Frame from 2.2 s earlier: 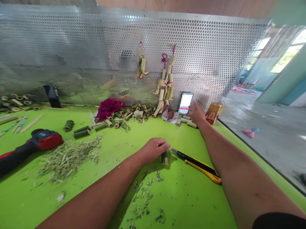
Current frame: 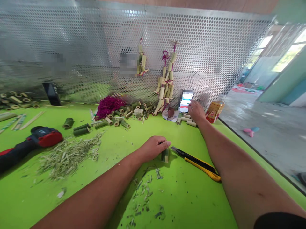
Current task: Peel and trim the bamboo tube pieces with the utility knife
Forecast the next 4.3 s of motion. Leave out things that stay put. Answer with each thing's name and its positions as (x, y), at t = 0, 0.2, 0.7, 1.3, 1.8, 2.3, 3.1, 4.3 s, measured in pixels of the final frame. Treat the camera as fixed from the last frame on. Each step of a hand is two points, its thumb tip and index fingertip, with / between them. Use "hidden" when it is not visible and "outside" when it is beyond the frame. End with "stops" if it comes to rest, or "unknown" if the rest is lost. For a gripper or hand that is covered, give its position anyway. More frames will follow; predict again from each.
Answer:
yellow and black utility knife: (197, 163) (197, 163) (197, 163) (197, 163) (197, 163) (198, 162) (201, 154) (193, 165)
left hand: (171, 143)/(161, 149) (171, 143)/(162, 149) (171, 143)/(161, 149) (171, 143)/(162, 149) (172, 142)/(163, 148) (169, 137)/(161, 143) (171, 141)/(162, 147) (173, 146)/(168, 151)
right hand: (189, 106)/(187, 106) (188, 108)/(187, 109) (187, 109)/(186, 110) (194, 100)/(191, 99) (185, 131)/(188, 134) (185, 153)/(185, 148) (187, 145)/(188, 143) (174, 157)/(178, 160)

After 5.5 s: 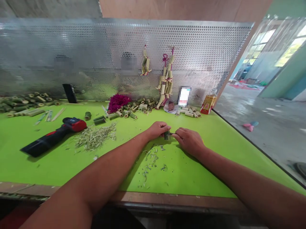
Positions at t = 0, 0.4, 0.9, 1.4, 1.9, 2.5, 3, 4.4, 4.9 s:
right hand: (173, 134)/(177, 138) (173, 135)/(177, 139) (173, 135)/(177, 139) (172, 140)/(176, 142) (171, 140)/(176, 143) (173, 136)/(177, 139) stops

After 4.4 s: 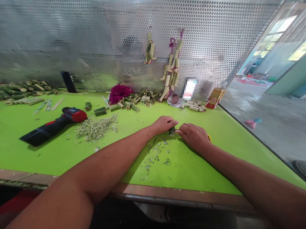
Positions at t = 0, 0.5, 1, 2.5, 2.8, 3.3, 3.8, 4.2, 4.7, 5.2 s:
right hand: (178, 130)/(182, 134) (177, 131)/(182, 135) (178, 129)/(182, 133) (174, 136)/(180, 139) (178, 129)/(182, 133) (178, 130)/(182, 134) (175, 134)/(180, 137) (175, 134)/(180, 137) (178, 129)/(181, 133) (177, 132)/(181, 135)

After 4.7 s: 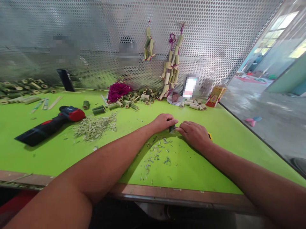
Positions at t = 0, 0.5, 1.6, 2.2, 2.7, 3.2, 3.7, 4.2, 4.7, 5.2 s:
right hand: (178, 127)/(182, 131) (177, 130)/(182, 133) (178, 127)/(182, 131) (177, 128)/(182, 132) (177, 127)/(182, 130) (174, 134)/(180, 137) (175, 132)/(181, 135) (177, 128)/(182, 131) (178, 127)/(182, 131) (174, 135)/(181, 137)

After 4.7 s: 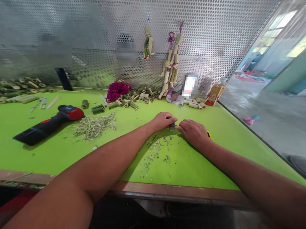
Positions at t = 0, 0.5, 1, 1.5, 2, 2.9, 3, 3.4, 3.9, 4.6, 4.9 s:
right hand: (177, 126)/(181, 130) (173, 134)/(180, 136) (176, 129)/(181, 133) (177, 126)/(182, 130) (174, 134)/(179, 137) (175, 130)/(180, 133) (174, 133)/(179, 135) (178, 126)/(182, 129) (174, 131)/(179, 134) (176, 127)/(181, 130) (175, 130)/(180, 134)

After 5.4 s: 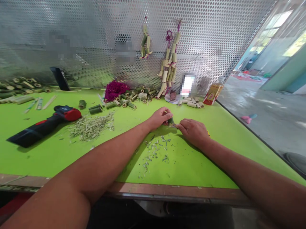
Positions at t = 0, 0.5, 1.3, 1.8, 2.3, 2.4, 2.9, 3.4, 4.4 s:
short green bamboo tube: (170, 120) (172, 117) (169, 102) (171, 115) (165, 110) (165, 109) (164, 109) (165, 109) (165, 112)
yellow and black utility knife: (192, 130) (201, 123) (204, 122) (183, 121) (182, 117) (181, 118) (181, 120) (181, 121) (184, 118)
left hand: (174, 115)/(171, 115) (174, 120)/(173, 114) (167, 101)/(168, 99) (173, 114)/(172, 107) (172, 120)/(166, 100) (172, 119)/(167, 100) (171, 119)/(168, 100) (173, 117)/(169, 101) (175, 117)/(168, 105)
right hand: (177, 125)/(182, 130) (188, 116)/(189, 118) (192, 107)/(198, 110) (177, 111)/(179, 109) (174, 119)/(173, 113) (173, 119)/(172, 115) (173, 120)/(172, 114) (173, 120)/(173, 114) (175, 117)/(175, 112)

